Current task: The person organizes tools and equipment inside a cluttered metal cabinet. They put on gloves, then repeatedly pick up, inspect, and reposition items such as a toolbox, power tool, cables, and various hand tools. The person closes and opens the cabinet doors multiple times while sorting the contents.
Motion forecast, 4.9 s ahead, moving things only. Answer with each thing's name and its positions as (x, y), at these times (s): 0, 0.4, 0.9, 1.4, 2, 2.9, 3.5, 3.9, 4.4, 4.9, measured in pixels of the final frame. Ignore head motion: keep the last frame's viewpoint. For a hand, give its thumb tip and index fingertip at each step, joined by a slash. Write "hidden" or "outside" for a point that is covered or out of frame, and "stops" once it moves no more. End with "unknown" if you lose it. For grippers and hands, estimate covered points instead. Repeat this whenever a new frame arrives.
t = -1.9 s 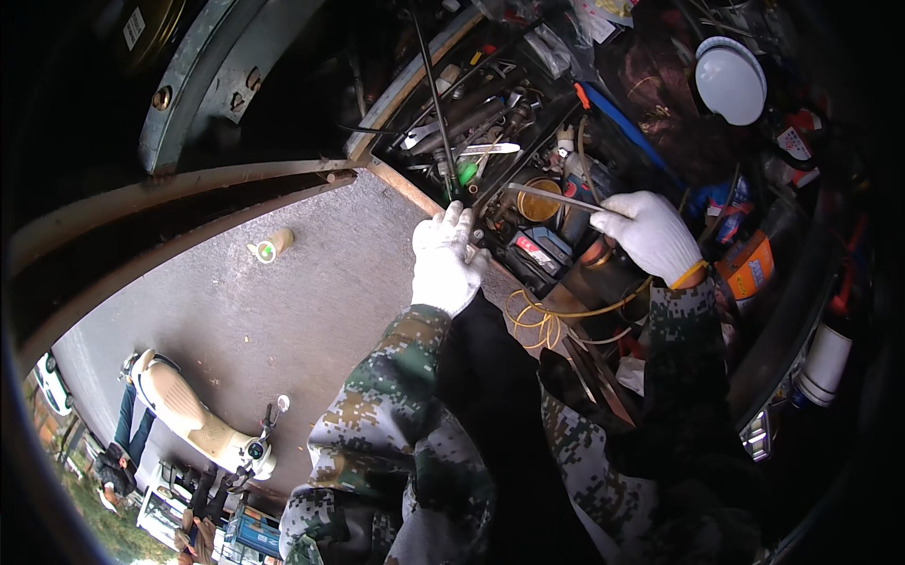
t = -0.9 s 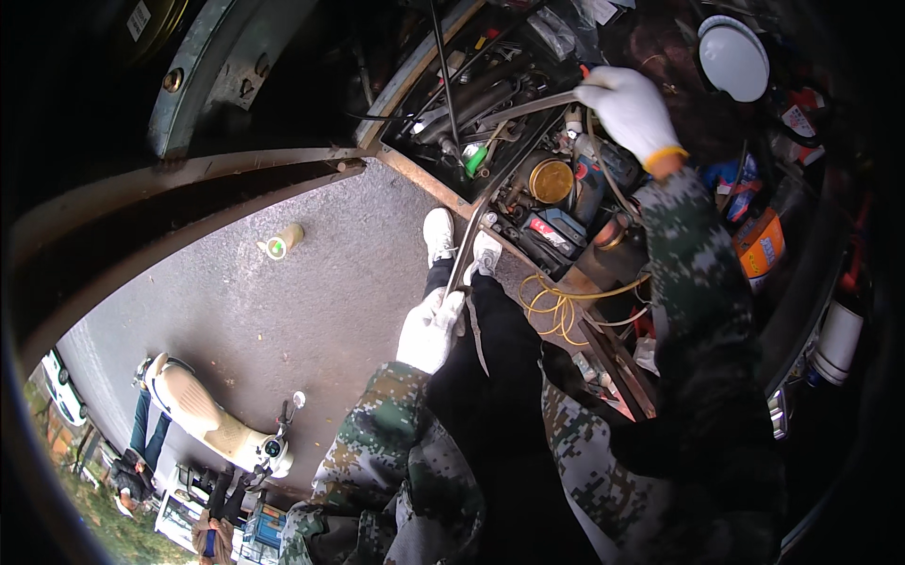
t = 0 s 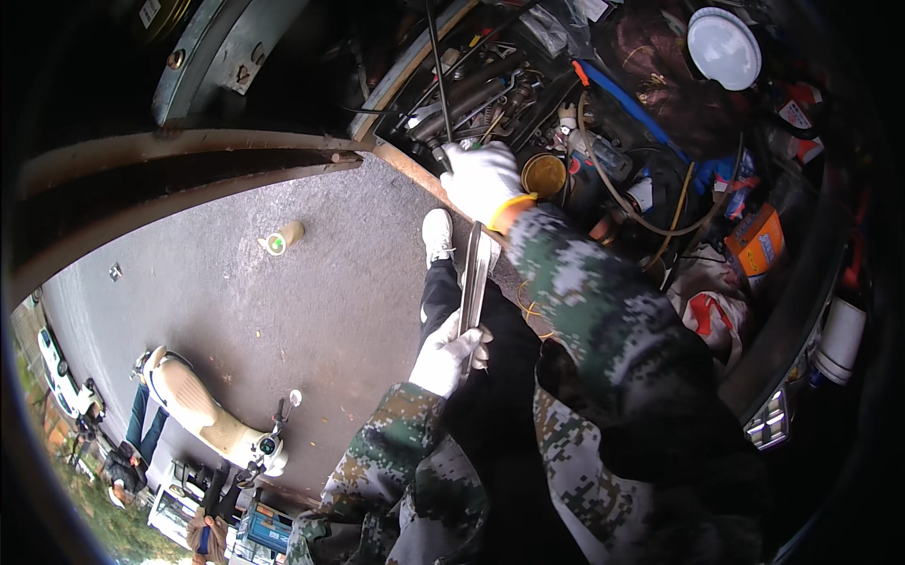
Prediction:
flat steel tire lever: (477, 290) (487, 280) (495, 220) (499, 210) (504, 196) (500, 215) stops
hooked steel pry bar: (468, 275) (477, 274) (495, 204) (496, 196) (497, 190) (482, 199) stops
green-handled screwdriver: (462, 150) (462, 150) (462, 150) (462, 150) (462, 150) (462, 150) (455, 186) (453, 183) (461, 181) (460, 183)
thick steel tube: (467, 96) (467, 96) (467, 96) (467, 96) (467, 96) (467, 96) (467, 96) (457, 128) (460, 130) (469, 149)
long black T-handle wrench: (440, 78) (462, 88) (462, 88) (462, 88) (462, 88) (462, 88) (462, 88) (462, 88) (462, 88) (541, 91)
left hand: (475, 333)/(482, 315) (476, 323)/(473, 282) (478, 252)/(486, 219) (488, 248)/(487, 225) (490, 233)/(491, 207) (460, 237)/(433, 213) (467, 206)/(458, 213) (464, 189)/(449, 191) (454, 193)/(444, 189) (456, 190)/(446, 188)
right hand: (455, 173)/(458, 153) (521, 100)/(517, 104) (551, 98)/(542, 97) (497, 137)/(503, 115) (540, 97)/(534, 91) (501, 138)/(502, 135) (526, 110)/(519, 89) (517, 126)/(500, 112) (502, 99)/(482, 75) (498, 155)/(483, 130)

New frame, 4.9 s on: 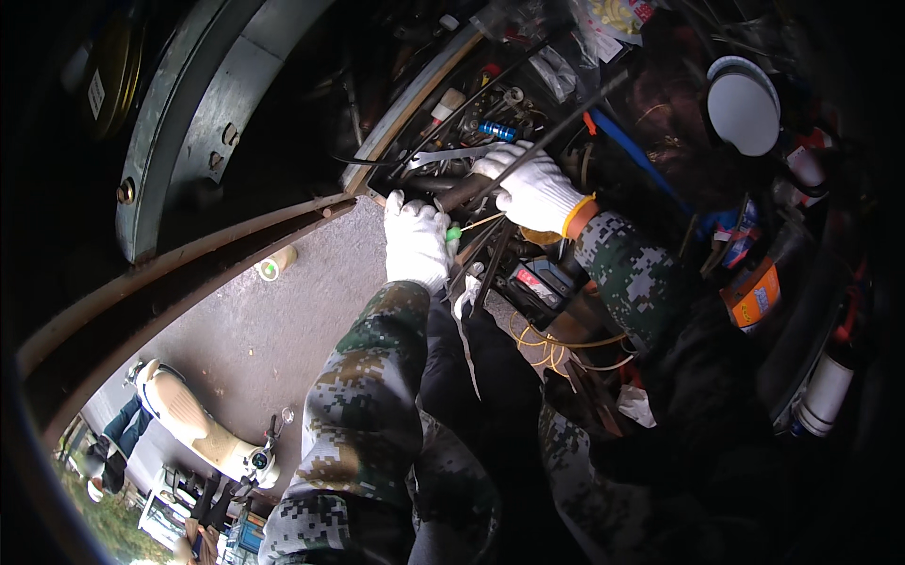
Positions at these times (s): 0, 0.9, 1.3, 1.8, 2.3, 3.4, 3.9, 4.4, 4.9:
green-handled screwdriver: (457, 232) (453, 234) (457, 236) (454, 236) (454, 239) (493, 254) (499, 247) (492, 249) (492, 251)
thick steel tube: (467, 189) (466, 156) stops
long black T-handle wrench: (544, 141) (450, 109) stops
left hand: (452, 229)/(442, 226) (448, 233)/(438, 228) (455, 236)/(446, 226) (455, 234)/(443, 227) (452, 237)/(440, 229) (501, 254)/(488, 228) (502, 247)/(492, 218) (501, 252)/(491, 220) (493, 253)/(483, 222)
right hand: (495, 194)/(481, 167) (490, 127)/(481, 112) (487, 120)/(490, 117) (520, 116)/(528, 110) (417, 167)/(425, 153) (539, 149)/(535, 143) (466, 162)/(440, 142) (501, 175)/(489, 165) (494, 172)/(483, 165)

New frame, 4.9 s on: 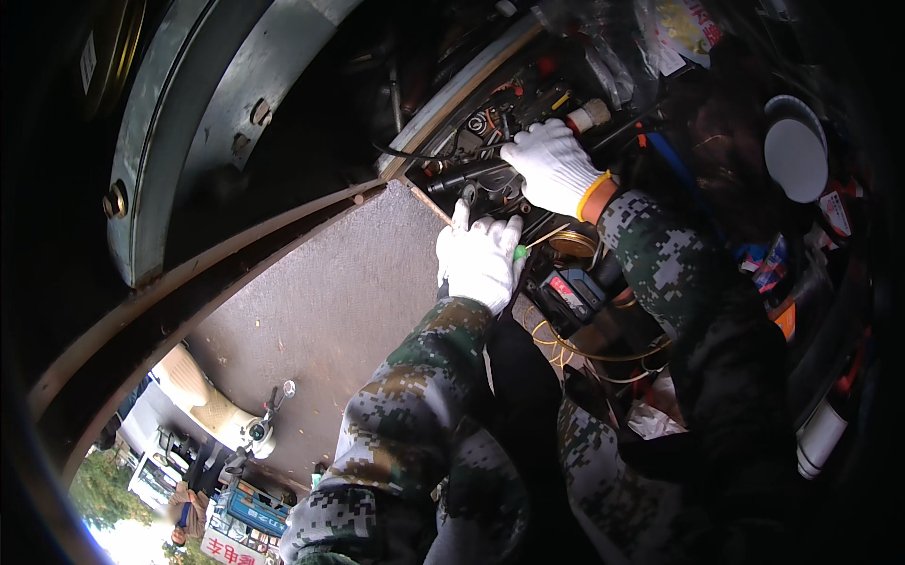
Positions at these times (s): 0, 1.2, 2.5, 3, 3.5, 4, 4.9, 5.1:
green-handled screwdriver: (523, 251) (518, 248) (434, 203) (439, 206) (423, 200) (381, 274) (418, 204) (411, 205)
left hand: (519, 251)/(512, 218) (517, 249)/(507, 217) (445, 198)/(439, 177) (449, 203)/(449, 180) (435, 194)/(427, 165) (408, 254)/(410, 242) (450, 204)/(449, 208) (439, 206)/(438, 208)
right hand: (530, 169)/(519, 160) (515, 93)/(501, 79) (546, 97)/(529, 75) (545, 182)/(551, 181) (551, 115)/(530, 95) (513, 211)/(528, 209) (471, 237)/(484, 227) (457, 249)/(467, 233)

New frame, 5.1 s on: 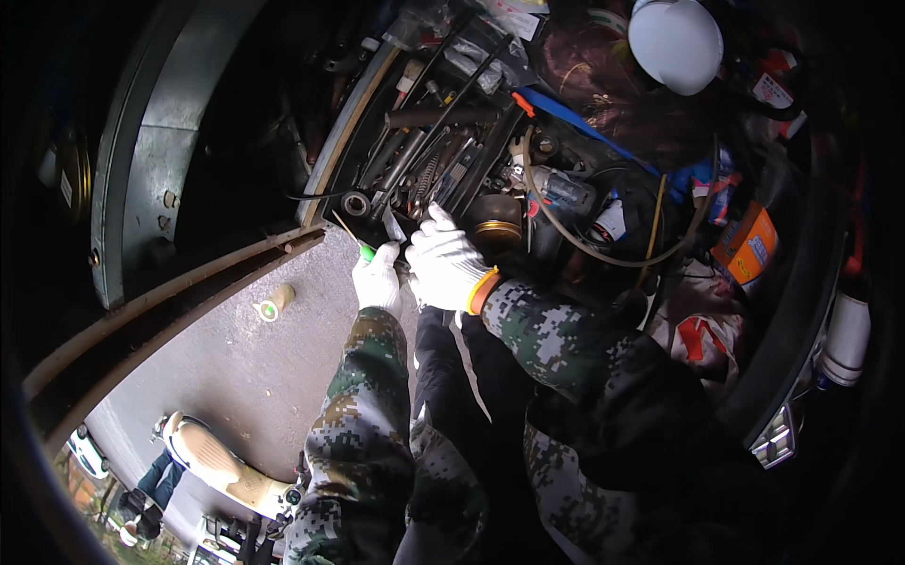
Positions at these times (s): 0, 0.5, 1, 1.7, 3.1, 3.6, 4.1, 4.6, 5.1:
green-handled screwdriver: (365, 250) (364, 249) (366, 249) (342, 237) (377, 360) (373, 396) (386, 384) (363, 366) (344, 344)
round tin with gold lid: (496, 226) (496, 226) (496, 226) (496, 226) (496, 226) (487, 215) (565, 239) (405, 387) (385, 358)
blue cordless impact wrench: (556, 206) (556, 206) (556, 206) (556, 206) (556, 206) (556, 206) (556, 206) (556, 206) (529, 227)
thick steel tube: (438, 117) (438, 117) (405, 168) (401, 182) stops
left hand: (390, 244)/(391, 246) (390, 242)/(388, 240) (394, 241)/(392, 239) (369, 233)/(368, 234) (381, 378)/(389, 347) (378, 406)/(379, 388) (391, 392)/(396, 378) (390, 395)/(387, 363) (367, 361)/(366, 338)
right hand: (413, 278)/(419, 261) (415, 239)/(420, 217) (429, 217)/(432, 176) (380, 305)/(373, 259) (453, 373)/(463, 344) (499, 206)/(500, 165) (563, 225)/(576, 206) (402, 386)/(395, 339) (518, 228)/(553, 209)

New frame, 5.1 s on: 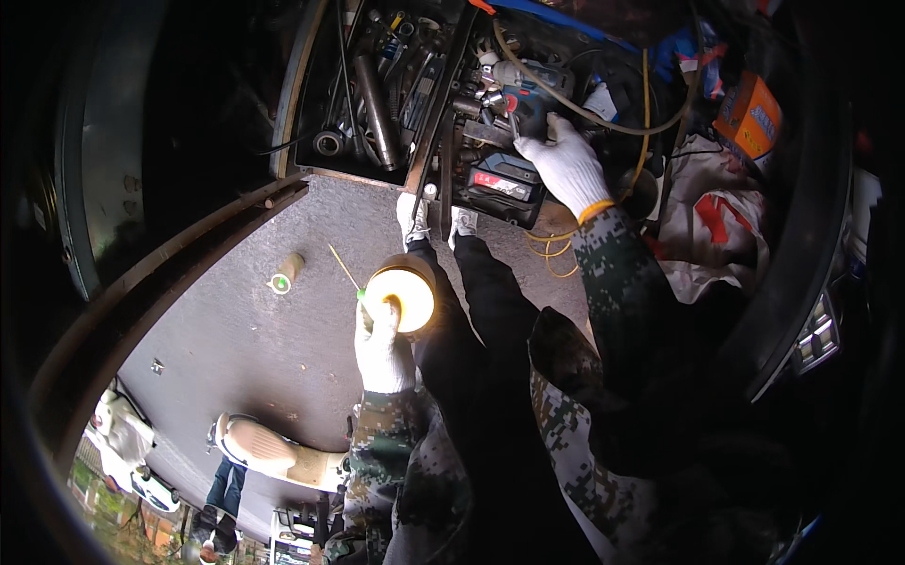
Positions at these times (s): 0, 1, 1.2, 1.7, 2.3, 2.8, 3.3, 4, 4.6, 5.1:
green-handled screwdriver: (361, 294) (285, 156) (295, 213) (286, 163) (305, 151) (305, 158) (317, 148) (327, 150) (316, 152) (318, 156)
round tin with gold lid: (400, 297) (337, 123) stops
blue cordless impact wrench: (526, 133) (392, 146) (357, 103) (366, 105) (372, 95) (373, 94) (389, 90) (403, 95) (397, 94) (396, 97)
silver adjustable wrench: hidden (533, 123) (533, 123) (493, 121) (444, 122) (447, 93) (485, 57) (515, 55) (514, 50) (513, 45)
left hand: (387, 305)/(382, 283) (290, 158)/(288, 163) (268, 192)/(275, 204) (311, 171)/(287, 183) (318, 151)/(299, 166) (319, 144)/(304, 160) (357, 126)/(339, 140) (358, 128)/(339, 145) (339, 135)/(324, 150) (356, 141)/(339, 155)
right hand: (515, 137)/(549, 113) (366, 153)/(371, 144) (329, 106)/(332, 98) (481, 139)/(515, 129) (407, 132)/(427, 81) (429, 216)/(426, 177) (508, 98)/(484, 79) (540, 95)/(513, 55) (440, 150)/(447, 125) (503, 165)/(525, 153)

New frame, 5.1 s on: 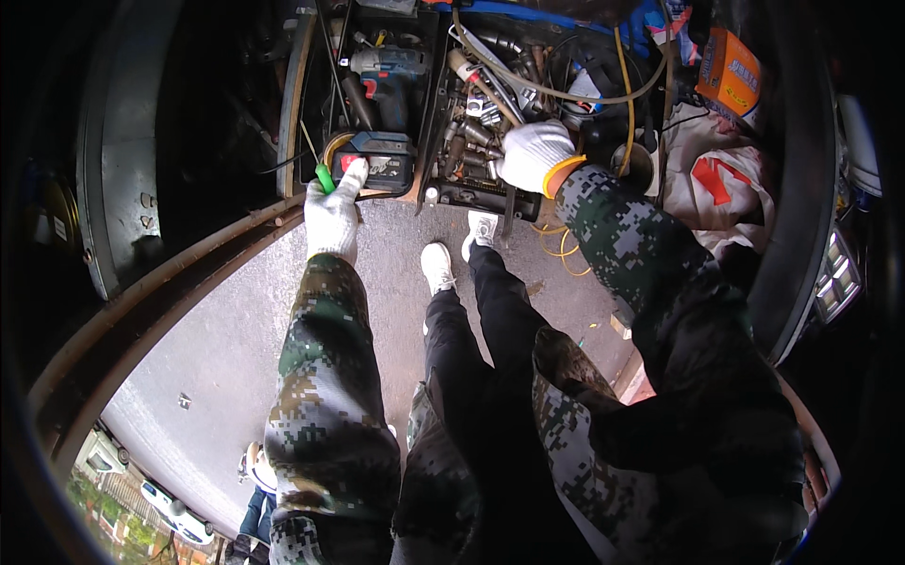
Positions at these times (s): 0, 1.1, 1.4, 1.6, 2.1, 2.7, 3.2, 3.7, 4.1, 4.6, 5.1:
green-handled screwdriver: (322, 174) (385, 171) (444, 103) stops
blue cordless impact wrench: (387, 110) (387, 61) (387, 61) (387, 61) (387, 61) (387, 61) (387, 61) hidden hidden hidden hidden
square LED floodlight: (836, 280) (836, 280) (836, 280) (836, 280) (833, 234) hidden hidden hidden hidden hidden hidden
left hand: (360, 160)/(346, 175) (384, 139)/(383, 132) (389, 71)/(380, 58) (436, 83)/(441, 77) (795, 162)/(800, 111) unknown
right hand: (507, 169)/(527, 155) (513, 312)/(527, 278) (566, 314)/(577, 280) (588, 311)/(616, 269) (565, 366)/(619, 332) (517, 368)/(564, 353) (541, 334)/(583, 315) (520, 331)/(552, 315) (510, 328)/(542, 312) (498, 345)/(539, 322) (660, 344)/(692, 323)

